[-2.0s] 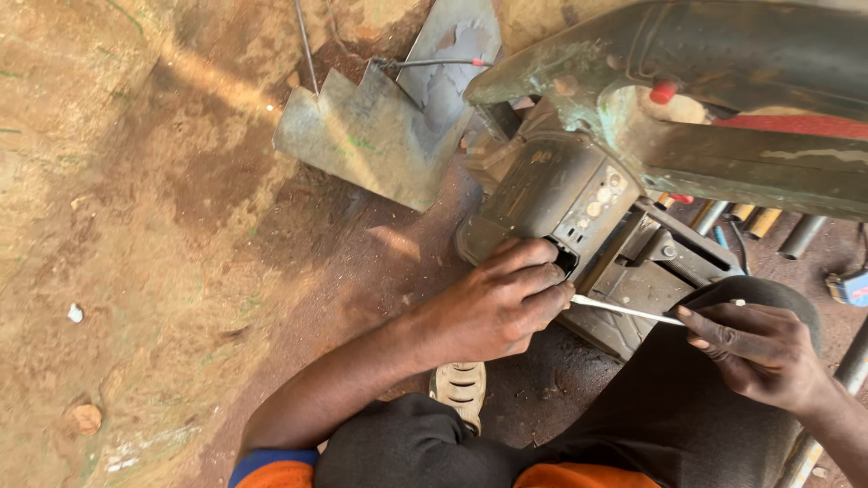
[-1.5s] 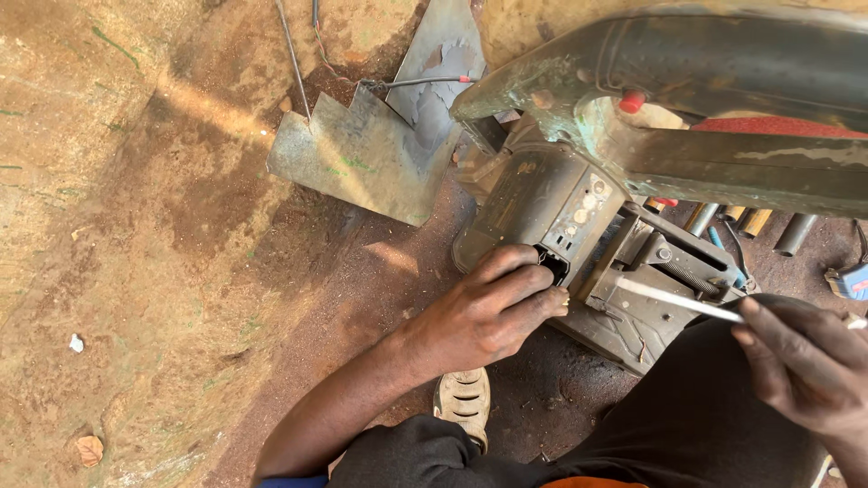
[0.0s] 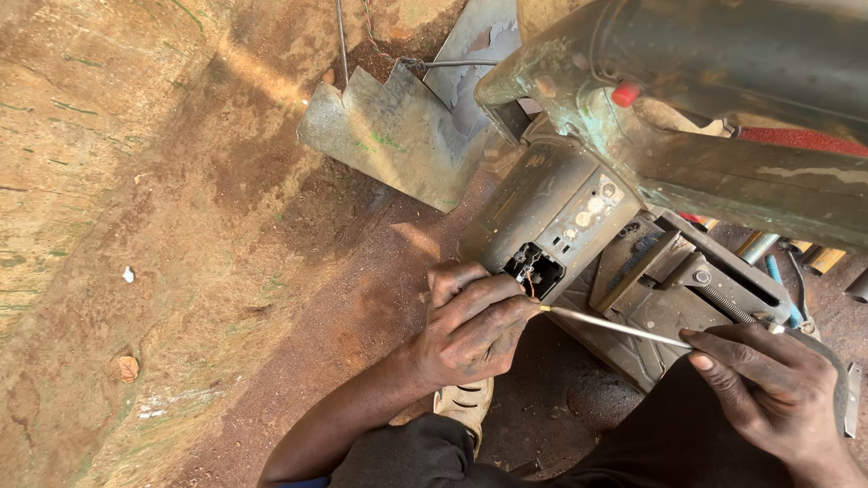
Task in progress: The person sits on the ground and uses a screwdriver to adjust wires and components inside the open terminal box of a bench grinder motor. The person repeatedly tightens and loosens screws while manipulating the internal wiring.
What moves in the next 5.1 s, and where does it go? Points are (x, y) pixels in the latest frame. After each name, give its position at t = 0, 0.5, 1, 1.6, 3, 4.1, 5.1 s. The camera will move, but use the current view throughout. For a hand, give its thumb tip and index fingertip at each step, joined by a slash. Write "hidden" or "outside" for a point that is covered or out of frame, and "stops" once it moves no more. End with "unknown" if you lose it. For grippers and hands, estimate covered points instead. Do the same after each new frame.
long flathead screwdriver with blue handle: (658, 338) (672, 344) (702, 355) (695, 357) (712, 341) (726, 330) (810, 320)
carbon brush with copper lead and brass terminal: (532, 291) (529, 291) (532, 287) (542, 298) (532, 291) (527, 274) (524, 276)
left hand: (539, 311)/(536, 304) (534, 315)/(534, 307) (530, 315)/(535, 308) (531, 313)/(536, 307) (524, 299)/(519, 297) (540, 310)/(532, 313) (529, 306)/(519, 302)
right hand: (693, 356)/(692, 336) (712, 365)/(709, 341) (748, 379)/(738, 356) (731, 374)/(714, 364) (750, 381)/(747, 353) (769, 360)/(763, 334) (802, 341)/(825, 341)

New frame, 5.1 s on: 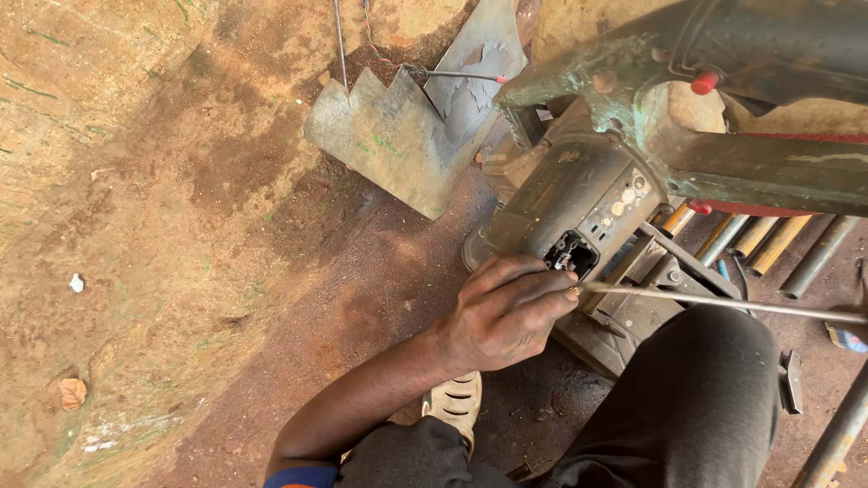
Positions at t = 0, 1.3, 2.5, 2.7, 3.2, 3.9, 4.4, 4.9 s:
long flathead screwdriver with blue handle: (773, 308) (725, 353) (691, 276) (682, 272) (755, 257) (761, 255) (751, 280) (721, 236)
carbon brush with copper lead and brass terminal: (566, 271) (567, 270) (577, 270) (578, 268) (586, 268) (576, 260) (581, 285) (581, 277)
left hand: (568, 301)/(567, 295) (559, 310)/(568, 297) (573, 297)/(577, 276) (571, 299)/(582, 282) (556, 289)/(556, 271) (561, 282)/(558, 258) (577, 289)/(573, 263) (575, 291)/(575, 276)
right hand: (770, 326)/(785, 326) (734, 378)/(734, 376) (592, 305)/(595, 292) (581, 298)/(585, 281) (601, 278)/(607, 256) (597, 264)/(601, 251) (591, 298)/(597, 288) (590, 287)/(591, 273)

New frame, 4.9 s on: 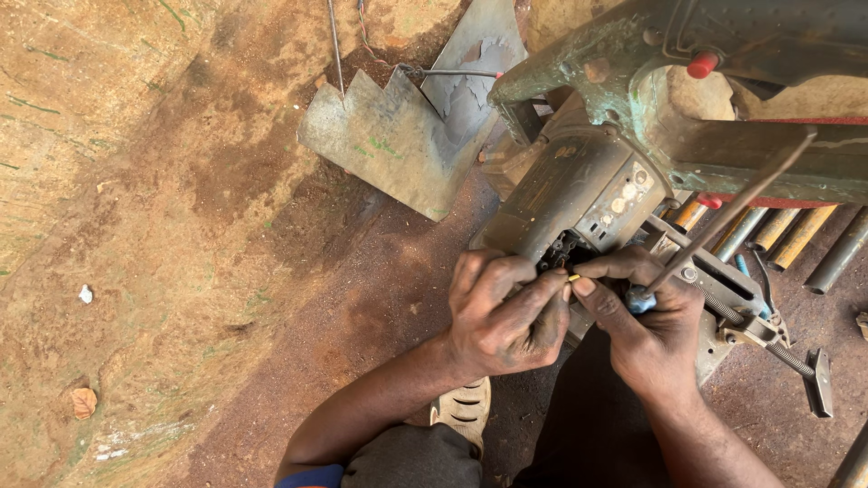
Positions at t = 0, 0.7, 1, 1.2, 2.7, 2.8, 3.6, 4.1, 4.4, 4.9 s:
long flathead screwdriver with blue handle: (712, 230) (777, 340) (785, 332) (804, 368) hidden hidden hidden hidden hidden (864, 373)
carbon brush with copper lead and brass terminal: (568, 277) (556, 279) (552, 279) (555, 276) (537, 252) (538, 250) (541, 254) (532, 249) (536, 248) (523, 238)
left hand: (562, 291)/(560, 276) (543, 301)/(533, 314) (536, 295)/(542, 302) (535, 297)/(541, 299) (546, 286)/(510, 267) (550, 287)/(506, 266) (541, 266)/(519, 269) (520, 269)/(512, 260) (511, 266)/(527, 262) (514, 252)/(486, 223)
right hand: (579, 286)/(580, 272) (657, 366)/(651, 353) (670, 389)/(663, 375) (688, 411)/(683, 400) (753, 414)/(741, 390) (755, 416)/(743, 391) (769, 425)/(755, 398) (776, 428)/(761, 401) (798, 430)/(779, 401) (832, 397)/(814, 362)

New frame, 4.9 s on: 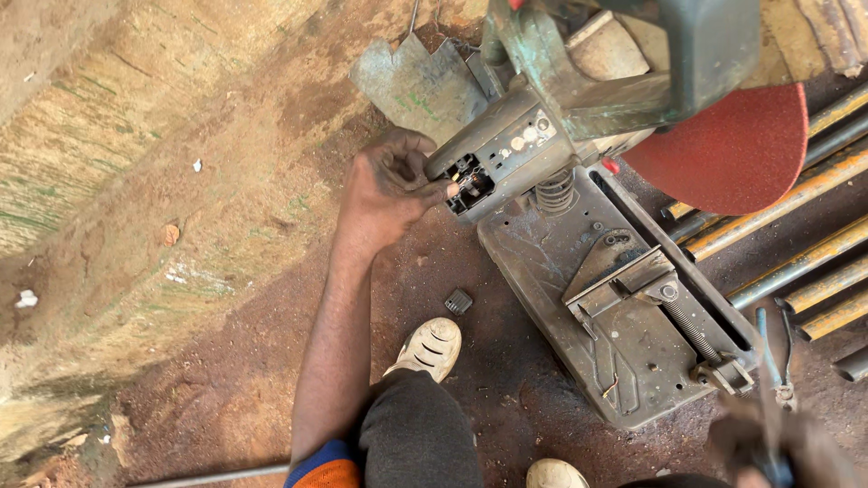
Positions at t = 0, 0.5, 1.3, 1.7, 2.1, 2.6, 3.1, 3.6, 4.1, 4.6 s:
long flathead screwdriver with blue handle: (769, 413) (562, 244) (563, 256) (547, 277) (547, 296) (560, 348) (561, 329) (554, 313) (573, 285) (566, 288)
left hand: (450, 189)/(432, 158) (457, 196)/(444, 144) (457, 201)/(445, 149) (458, 207)/(453, 158) (452, 201)/(449, 150) (450, 199)/(452, 145) (449, 198)/(446, 140) (444, 201)/(444, 148) (446, 205)/(441, 185) (448, 196)/(448, 182)
right hand: (725, 429)/(719, 386) (599, 285)/(584, 246) (598, 288)/(585, 270) (586, 320)/(573, 296) (574, 350)/(573, 320) (593, 398)/(583, 379) (598, 374)/(583, 353) (581, 351)/(577, 355) (576, 350)/(574, 330) (567, 354)/(571, 341)

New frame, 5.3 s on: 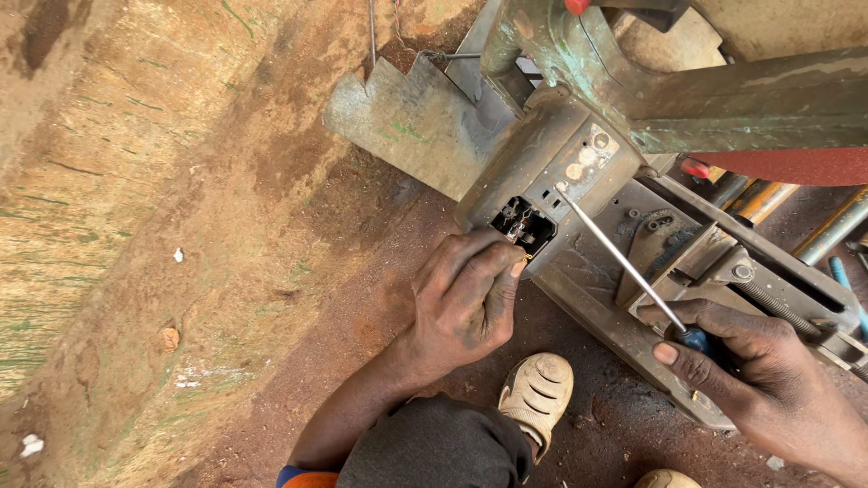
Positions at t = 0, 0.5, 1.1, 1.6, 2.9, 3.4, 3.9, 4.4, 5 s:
long flathead screwdriver with blue handle: (637, 279) (715, 340) (729, 333) (711, 309) (739, 316) (762, 328) (780, 361) (801, 361) (797, 375)
carbon brush with copper lead and brass terminal: (518, 243) (537, 260) (533, 256) (553, 259) (540, 244) stops
left hand: (520, 264)/(517, 252) (521, 281)/(526, 273) (527, 284)/(533, 272) (542, 266)/(546, 242) (546, 274)/(558, 271) (543, 283)/(552, 280) (538, 302)/(548, 282) (536, 298)/(546, 281) (540, 295)/(542, 285)
right hand: (659, 361)/(654, 336) (755, 396)/(731, 359) (770, 363)/(761, 363) (765, 341)/(741, 305) (794, 352)/(761, 308) (812, 359)/(788, 316) (838, 390)/(826, 350) (858, 403)/(851, 369) outside

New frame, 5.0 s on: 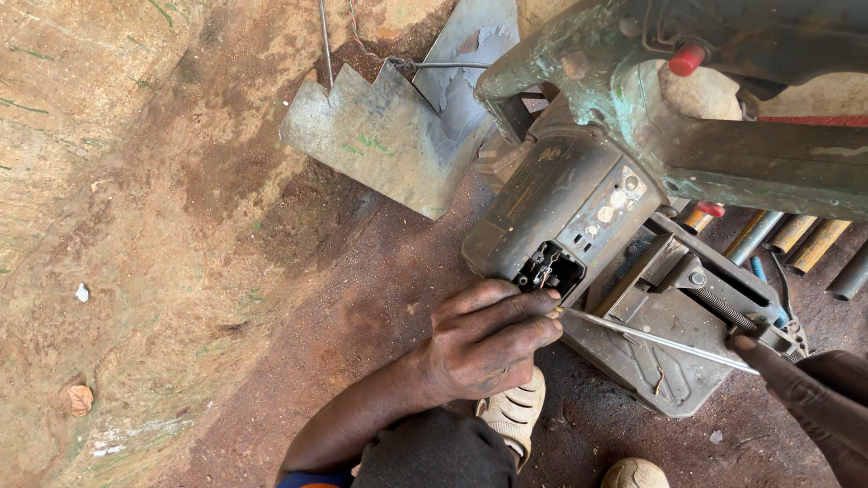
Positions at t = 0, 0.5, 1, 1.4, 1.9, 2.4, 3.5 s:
long flathead screwdriver with blue handle: (719, 358) (747, 353) (750, 328) (595, 260) (600, 276) (543, 301) (703, 317)
carbon brush with copper lead and brass terminal: (545, 282) (552, 286) (558, 284) (497, 308) (402, 385) (427, 426) (432, 386)
left hand: (542, 330)/(553, 324) (543, 306)/(547, 308) (543, 295)/(533, 312) (484, 306)/(467, 309) (382, 368)/(357, 351) (405, 395)/(387, 382) (408, 366)/(400, 354)
right hand: (775, 394)/(773, 372) (755, 371)/(747, 348) (769, 355)/(749, 319) (600, 315)/(598, 305) (612, 321)/(596, 295) (587, 293)/(560, 268) (599, 351)/(602, 338)

